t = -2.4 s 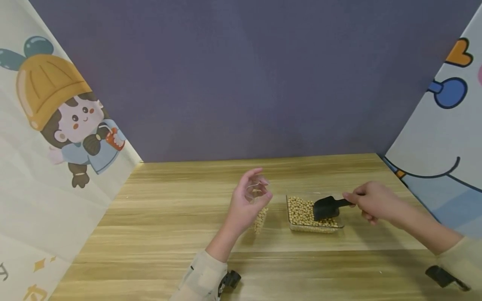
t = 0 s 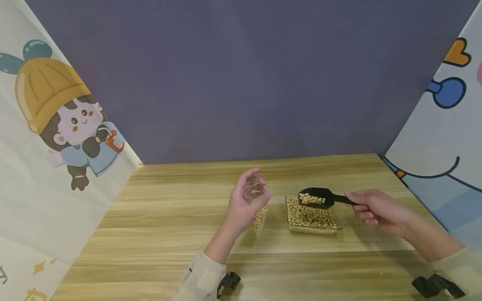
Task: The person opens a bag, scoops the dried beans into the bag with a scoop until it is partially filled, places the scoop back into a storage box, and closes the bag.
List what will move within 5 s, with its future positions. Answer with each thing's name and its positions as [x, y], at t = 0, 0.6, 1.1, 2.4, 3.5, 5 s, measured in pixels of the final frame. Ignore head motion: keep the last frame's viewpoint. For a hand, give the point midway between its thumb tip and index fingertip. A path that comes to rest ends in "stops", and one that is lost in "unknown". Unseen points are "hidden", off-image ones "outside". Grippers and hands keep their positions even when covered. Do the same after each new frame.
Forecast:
black plastic scoop: [320, 198] [304, 176] [288, 180] [287, 180] [336, 211] [319, 214]
left hand: [268, 183] [274, 186] [276, 187] [275, 188] [274, 188] [278, 191]
right hand: [355, 199] [345, 177] [319, 175] [317, 172] [360, 204] [342, 214]

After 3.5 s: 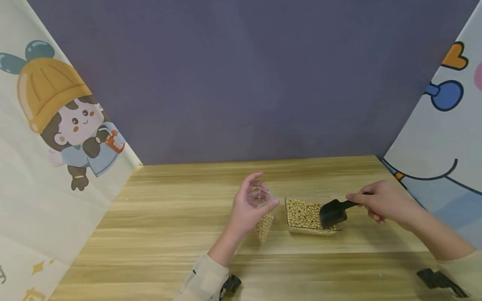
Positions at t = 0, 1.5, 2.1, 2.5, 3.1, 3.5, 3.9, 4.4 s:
black plastic scoop: [335, 212] [319, 215] [318, 215] [317, 216] [319, 216] [321, 214] [322, 213] [323, 211]
left hand: [273, 189] [277, 192] [274, 199] [266, 203] [275, 208] [278, 207] [277, 203] [277, 201]
right hand: [359, 205] [342, 215] [337, 214] [341, 216] [339, 215] [348, 214] [351, 212] [355, 211]

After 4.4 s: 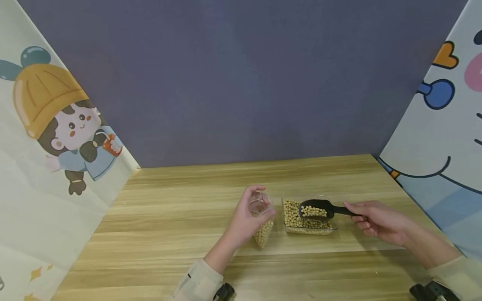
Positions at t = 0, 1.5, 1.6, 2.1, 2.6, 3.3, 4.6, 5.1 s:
black plastic scoop: [319, 210] [294, 188] [291, 189] [287, 191] [295, 176] [328, 206] [311, 212] [312, 210]
clear zip bag of beans: [262, 222] [266, 222] [266, 221] [267, 222] [265, 220] [254, 214] [268, 216] [267, 216]
left hand: [273, 201] [279, 202] [279, 202] [280, 203] [274, 199] [260, 192] [276, 192] [275, 193]
right hand: [351, 209] [330, 179] [327, 179] [316, 179] [328, 167] [345, 201] [336, 210] [334, 209]

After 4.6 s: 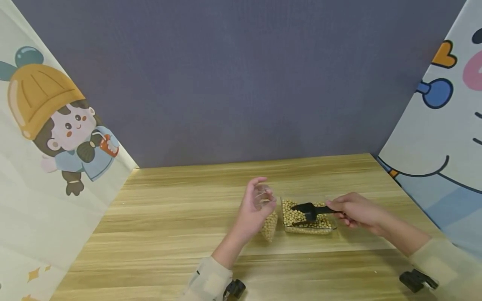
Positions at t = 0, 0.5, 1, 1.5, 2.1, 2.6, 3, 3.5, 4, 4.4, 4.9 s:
black plastic scoop: [310, 212] [310, 211] [309, 207] [306, 197] [282, 189] [269, 196] [274, 193] [279, 199] [288, 200] [316, 201] [320, 218]
clear zip bag of beans: [267, 216] [266, 216] [264, 216] [265, 215] [263, 214] [263, 215] [263, 216] [264, 216] [259, 216] [248, 212] [248, 213]
left hand: [275, 192] [274, 192] [272, 192] [272, 193] [271, 193] [271, 194] [272, 194] [273, 196] [262, 191] [249, 187] [251, 189]
right hand: [335, 210] [333, 209] [338, 205] [339, 192] [329, 173] [323, 171] [313, 173] [308, 172] [317, 167] [338, 177] [350, 205]

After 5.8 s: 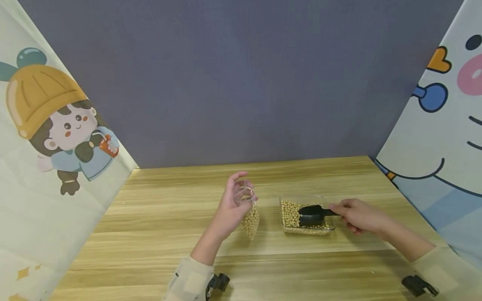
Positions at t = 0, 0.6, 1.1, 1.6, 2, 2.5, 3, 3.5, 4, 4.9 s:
clear zip bag of beans: [249, 213] [250, 213] [249, 214] [249, 214] [256, 216] [257, 207] [257, 216] [264, 214] [259, 218] [257, 223]
left hand: [252, 190] [252, 191] [252, 190] [253, 190] [259, 194] [265, 201] [265, 199] [250, 197] [249, 203] [256, 209]
right hand: [339, 215] [335, 211] [337, 202] [318, 195] [278, 212] [259, 219] [267, 211] [276, 198] [283, 205] [261, 211]

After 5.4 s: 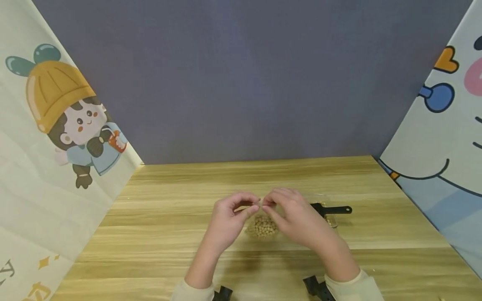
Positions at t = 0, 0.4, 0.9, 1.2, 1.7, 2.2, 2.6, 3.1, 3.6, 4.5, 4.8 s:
left hand: [261, 207] [259, 214] [255, 216] [255, 216] [254, 216] [255, 218] [253, 218] [253, 214] [252, 213] [256, 213] [271, 215]
right hand: [265, 212] [264, 218] [259, 218] [257, 218] [263, 220] [266, 220] [268, 221] [280, 223] [285, 223] [279, 219] [276, 219]

